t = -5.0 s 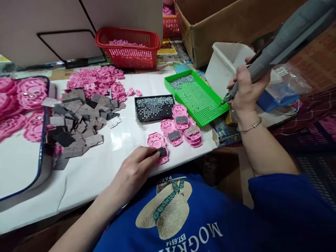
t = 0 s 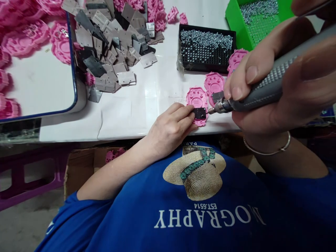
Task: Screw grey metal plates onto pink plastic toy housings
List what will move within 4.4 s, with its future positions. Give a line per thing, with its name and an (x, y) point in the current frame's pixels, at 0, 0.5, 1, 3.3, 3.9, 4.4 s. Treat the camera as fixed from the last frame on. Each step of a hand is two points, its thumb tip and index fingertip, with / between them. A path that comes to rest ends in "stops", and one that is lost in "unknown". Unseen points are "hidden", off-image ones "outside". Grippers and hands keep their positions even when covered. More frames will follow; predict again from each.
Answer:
left hand: (198, 125)/(197, 120) (198, 126)/(197, 120) (200, 126)/(197, 120) (197, 136)/(202, 129) (198, 138)/(201, 131) (200, 134)/(199, 132)

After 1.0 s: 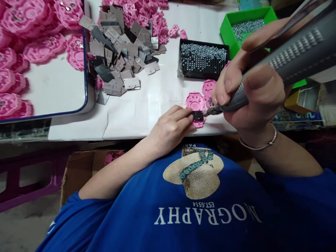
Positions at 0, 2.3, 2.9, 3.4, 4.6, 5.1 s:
grey electric screwdriver: (278, 63) (304, 66) (274, 62) hidden outside outside
pink housing with black plate: (195, 110) (197, 109) (196, 110) (199, 112) (201, 109) (202, 108)
left hand: (199, 126)/(196, 121) (196, 136)/(201, 129) (197, 138)/(199, 132) (199, 134)/(198, 133) (197, 127)/(206, 121) (199, 127)/(208, 121)

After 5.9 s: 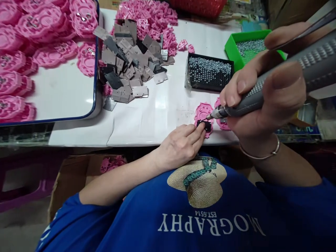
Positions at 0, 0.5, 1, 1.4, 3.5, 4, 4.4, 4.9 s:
grey electric screwdriver: (278, 80) (268, 83) (284, 70) hidden hidden hidden hidden hidden
pink housing with black plate: (204, 119) (203, 119) (204, 120) (206, 120) (244, 94) stops
left hand: (201, 140)/(206, 131) (202, 140)/(206, 132) (202, 139)/(206, 131) (203, 139)/(205, 134) (50, 39)/(35, 17) (30, 26)/outside (20, 51)/outside (29, 62)/outside
right hand: (277, 68)/(270, 34) (252, 76)/(265, 42) (227, 86)/(238, 83) unknown

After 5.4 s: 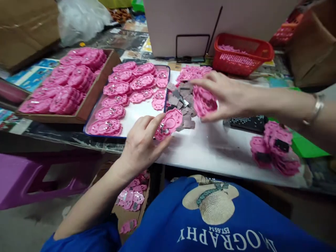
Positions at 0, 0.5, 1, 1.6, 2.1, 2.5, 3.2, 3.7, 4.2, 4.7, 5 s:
pink plastic housing: (169, 124) (206, 143) (211, 146) stops
pink plastic housing: (202, 102) (225, 148) stops
pink plastic housing: (207, 99) (240, 148) (241, 151) (241, 148) stops
grey metal plate: hidden hidden hidden hidden hidden (189, 125) (235, 146) (240, 143) (236, 151) (239, 154) (239, 154)
grey metal plate: hidden hidden hidden hidden hidden hidden hidden hidden (201, 113) (239, 115) (257, 149)
left hand: (170, 135)/(167, 115) (208, 152)/(204, 134) (220, 158)/(208, 133) (166, 107)/(163, 102) (173, 124)/(174, 121) (187, 129)/(188, 123) (251, 155)/(246, 152) (257, 149)/(250, 146) (202, 116)/(202, 114) (235, 120)/(232, 120) (257, 153)/(250, 146)
right hand: (201, 124)/(188, 84) (232, 164)/(226, 129) (233, 169)/(227, 134) (230, 133)/(219, 122) (191, 125)/(191, 120) (197, 123)/(197, 123) (257, 151)/(247, 151) (257, 156)/(253, 147) (244, 160)/(239, 154) (268, 148)/(265, 138) (259, 151)/(250, 142)

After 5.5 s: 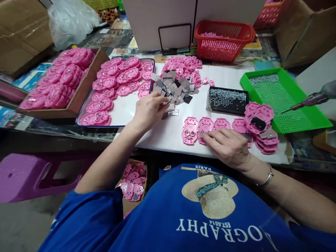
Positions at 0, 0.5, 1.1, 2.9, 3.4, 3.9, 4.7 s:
grey electric screwdriver: (323, 96) (323, 96) (323, 96) (323, 96) outside outside outside
grey metal plate: hidden hidden (169, 104) (189, 133) stops
left hand: (166, 105)/(168, 102) (169, 107)/(170, 106) (169, 102)/(166, 101) (224, 137)/(225, 135) (226, 141)/(230, 138) (225, 140)/(236, 139) (222, 141)/(234, 139)
right hand: (206, 139)/(204, 135) (214, 137)/(212, 133) (220, 132)/(218, 131) unknown

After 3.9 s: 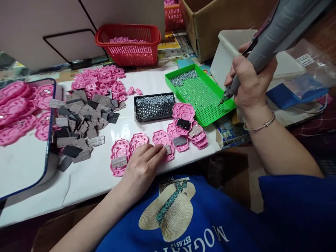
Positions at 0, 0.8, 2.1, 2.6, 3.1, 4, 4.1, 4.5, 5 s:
grey electric screwdriver: (276, 39) (272, 46) hidden hidden hidden (150, 138) (153, 137) (154, 134) (170, 122)
left hand: (159, 156)/(168, 150) (158, 156)/(168, 150) (161, 157)/(166, 151) (163, 157)/(166, 152) (164, 156)/(165, 151) stops

